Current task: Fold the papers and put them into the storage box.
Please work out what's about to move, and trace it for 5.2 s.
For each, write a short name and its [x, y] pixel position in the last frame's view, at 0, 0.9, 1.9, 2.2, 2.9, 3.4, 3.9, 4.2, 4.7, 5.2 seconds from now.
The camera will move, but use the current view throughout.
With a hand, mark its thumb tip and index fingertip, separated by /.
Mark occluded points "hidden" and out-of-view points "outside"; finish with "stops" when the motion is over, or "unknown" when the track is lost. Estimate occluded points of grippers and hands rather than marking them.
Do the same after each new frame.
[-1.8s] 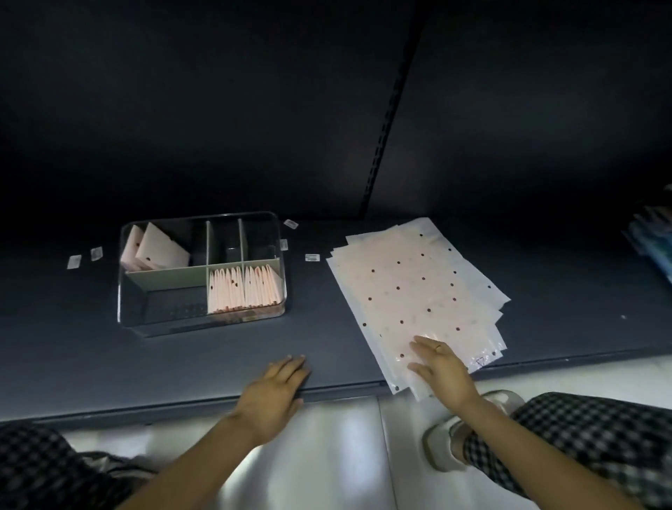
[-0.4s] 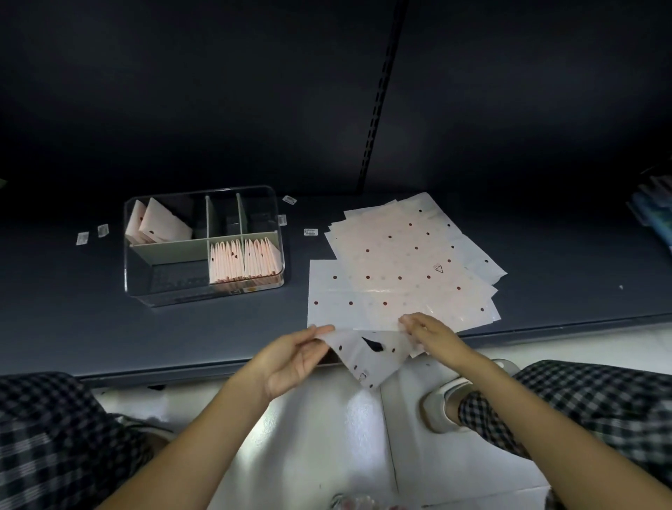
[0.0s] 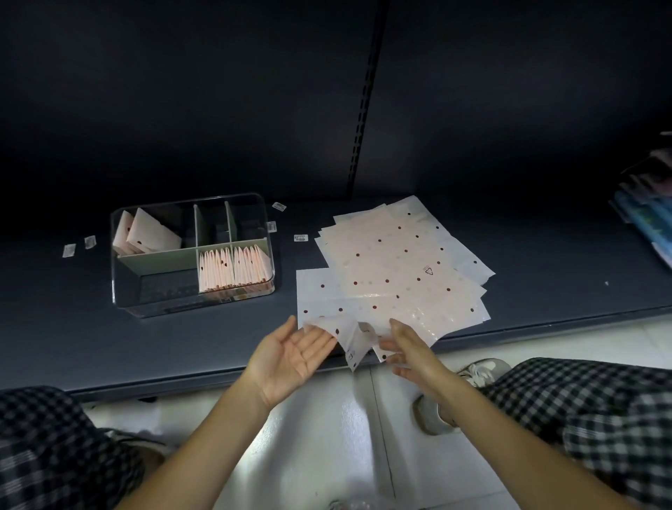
pale pink dotted paper: [350, 313] [338, 310] [338, 310] [339, 318] [341, 313] [342, 316] [342, 318] [340, 318] [319, 339] [318, 331]
left hand: [301, 316]/[326, 320] [324, 335]/[325, 314] [313, 344]/[313, 321] [298, 330]/[300, 329] [301, 315]/[289, 300] [341, 350]/[333, 310] [334, 354]/[328, 310] [328, 347]/[323, 316] [308, 370]/[326, 348] [306, 353]/[311, 349]
right hand: [394, 322]/[384, 324] [383, 317]/[384, 315] [368, 329]/[370, 331] [372, 332]/[377, 323] [384, 310]/[388, 313] [372, 307]/[379, 290] [365, 338]/[372, 301] [408, 351]/[389, 340] [342, 405]/[328, 360] [334, 344]/[328, 344]

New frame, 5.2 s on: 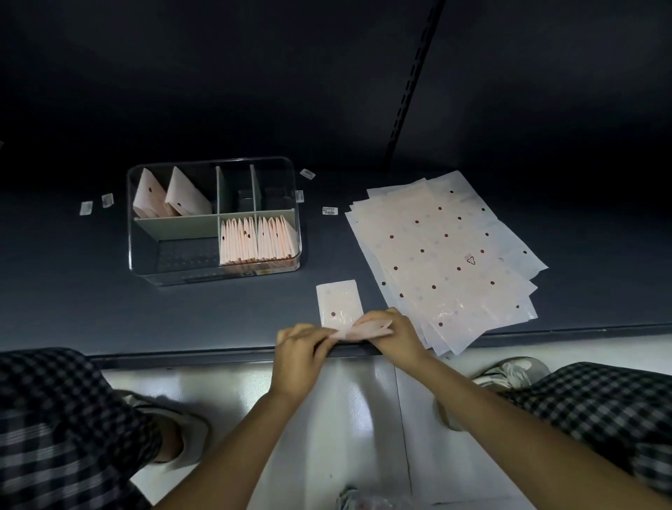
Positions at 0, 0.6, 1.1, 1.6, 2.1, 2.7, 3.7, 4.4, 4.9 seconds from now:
pale pink dotted paper: [344, 315] [339, 310] [340, 310] [337, 314] [263, 272] [194, 169] [159, 196] [184, 194] [184, 194]
pale pink dotted paper: [445, 259] [445, 259] [445, 259] [445, 259] [445, 259] [445, 259] [445, 259] [441, 263] [368, 305]
left hand: [330, 338]/[336, 334] [322, 331]/[317, 331] [345, 350]/[336, 308] [314, 329]/[339, 309] [243, 280]/[247, 278] [177, 214]/[182, 199] [155, 226]/[160, 206] [307, 328]/[314, 303] [351, 332]/[347, 330]
right hand: [362, 331]/[355, 331] [356, 312]/[362, 320] [354, 320]/[373, 310] [357, 316]/[365, 304] [267, 253]/[268, 278] [193, 167]/[202, 164] [208, 234]/[204, 210] [444, 318]/[441, 306] [358, 336]/[362, 344]

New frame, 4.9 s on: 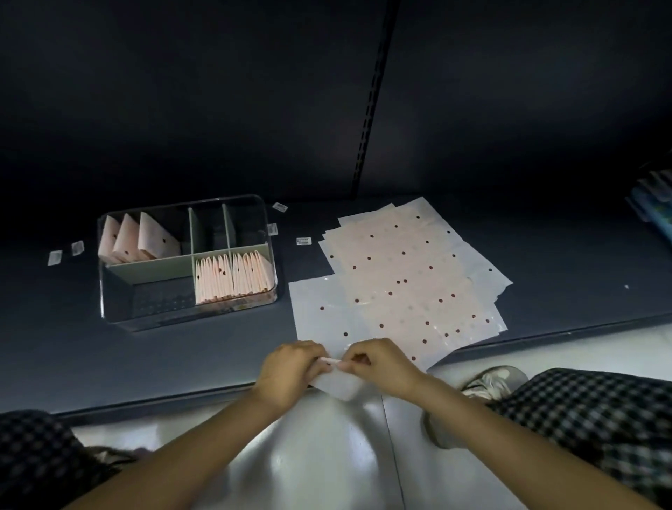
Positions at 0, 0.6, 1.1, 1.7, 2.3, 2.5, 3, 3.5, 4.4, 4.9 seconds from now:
pale pink dotted paper: [346, 331] [341, 330] [339, 315] [338, 315] [341, 318] [338, 319] [342, 318] [332, 322] [333, 347] [328, 360]
left hand: [331, 361]/[327, 359] [296, 341]/[304, 344] [319, 375]/[321, 343] [322, 377]/[311, 333] [290, 337]/[293, 332] [289, 327]/[290, 321] [332, 333]/[316, 297] [330, 339]/[316, 300] [333, 404]/[328, 356] [303, 400]/[320, 367]
right hand: [338, 364]/[342, 371] [391, 339]/[375, 308] [369, 298]/[390, 307] [376, 357]/[374, 349] [379, 332]/[381, 322] [382, 312]/[398, 321] [385, 312]/[395, 319] [334, 332]/[335, 299] [352, 368]/[354, 369] [349, 381]/[334, 360]

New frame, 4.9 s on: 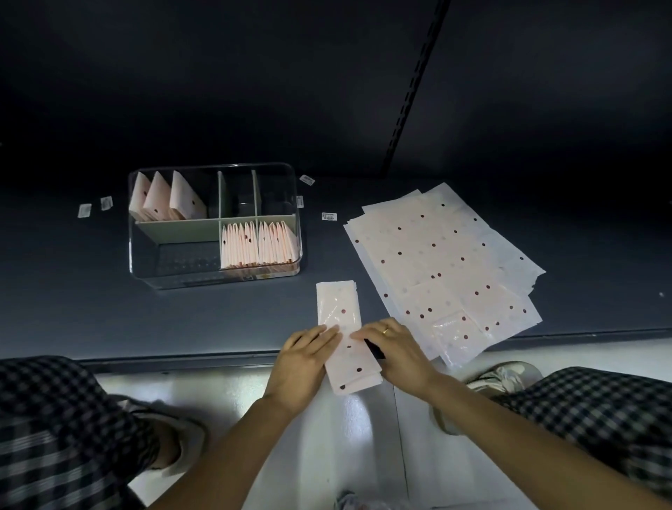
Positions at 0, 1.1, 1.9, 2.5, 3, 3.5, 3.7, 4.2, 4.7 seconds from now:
pale pink dotted paper: [345, 336] [337, 310] [338, 316] [237, 194] [190, 185] [179, 200] [166, 180] [185, 198] [185, 198]
pale pink dotted paper: [453, 280] [453, 280] [453, 280] [453, 280] [453, 280] [453, 280] [453, 280] [453, 280] [448, 294]
left hand: [319, 371]/[338, 342] [315, 340]/[345, 315] [308, 310]/[341, 297] [199, 211]/[198, 200] [155, 205]/[164, 202] [160, 209]/[162, 205] [182, 206]/[185, 199] [330, 340]/[339, 309] [328, 345]/[339, 308]
right hand: [366, 359]/[353, 336] [350, 318]/[358, 321] [330, 330]/[330, 282] [237, 186]/[240, 195] [185, 189]/[193, 184] [202, 228]/[199, 209] [333, 253]/[330, 230] [443, 331]/[442, 310] [462, 304]/[463, 296]

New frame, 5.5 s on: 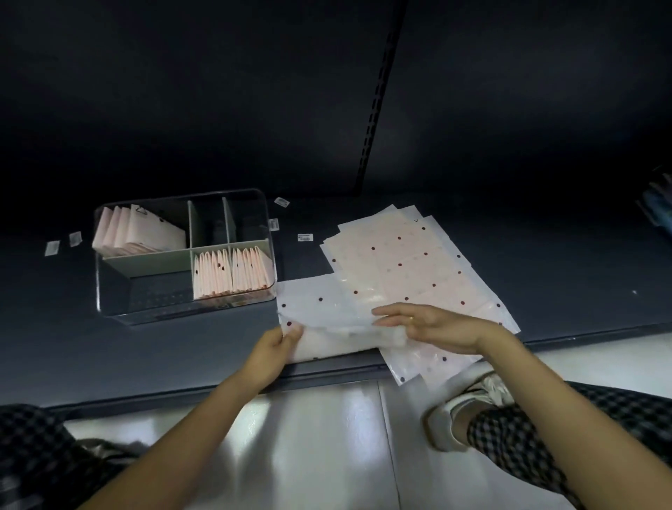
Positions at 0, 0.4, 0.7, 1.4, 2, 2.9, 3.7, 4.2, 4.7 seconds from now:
left hand: [299, 328]/[309, 339] [286, 325]/[271, 312] [341, 369]/[333, 323] [341, 370]/[327, 329] [341, 371]/[326, 330] [369, 282]/[368, 271] [352, 282]/[356, 286] [341, 356]/[325, 318] [351, 366]/[318, 338]
right hand: [394, 330]/[373, 315] [383, 323]/[394, 330] [381, 320]/[388, 325] [377, 286]/[375, 284] [364, 276]/[359, 283] [364, 289]/[370, 282] [355, 301]/[365, 294] [384, 293]/[389, 306] [384, 283]/[379, 286]

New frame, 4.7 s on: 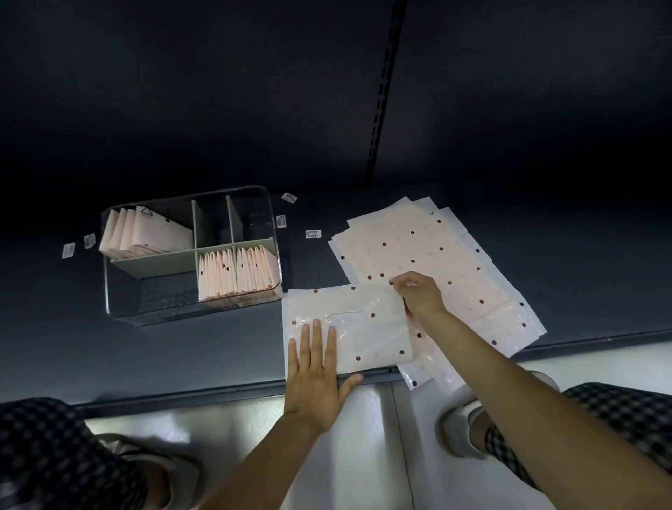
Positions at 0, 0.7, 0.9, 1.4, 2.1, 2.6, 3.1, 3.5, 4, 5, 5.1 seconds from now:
pale pink dotted paper: [346, 329] [341, 330] [340, 329] [344, 319] [345, 315] [341, 319] [325, 356] [327, 357] [319, 337] stops
left hand: [359, 369]/[327, 339] [353, 364]/[322, 336] [345, 372]/[316, 329] [295, 333]/[305, 336] [351, 341]/[331, 299] [344, 356]/[334, 304] [301, 379]/[330, 346] [308, 385]/[332, 363] [301, 361]/[299, 367] [322, 366]/[312, 325] [299, 356]/[313, 323]
right hand: [396, 281]/[390, 284] [382, 378]/[373, 342] [392, 361]/[366, 341] [388, 324]/[388, 323] [389, 306]/[400, 315] [381, 324]/[389, 331] [379, 408]/[389, 375] [365, 373]/[344, 368] [336, 336]/[349, 357] [343, 338]/[354, 336] [341, 336]/[353, 340]

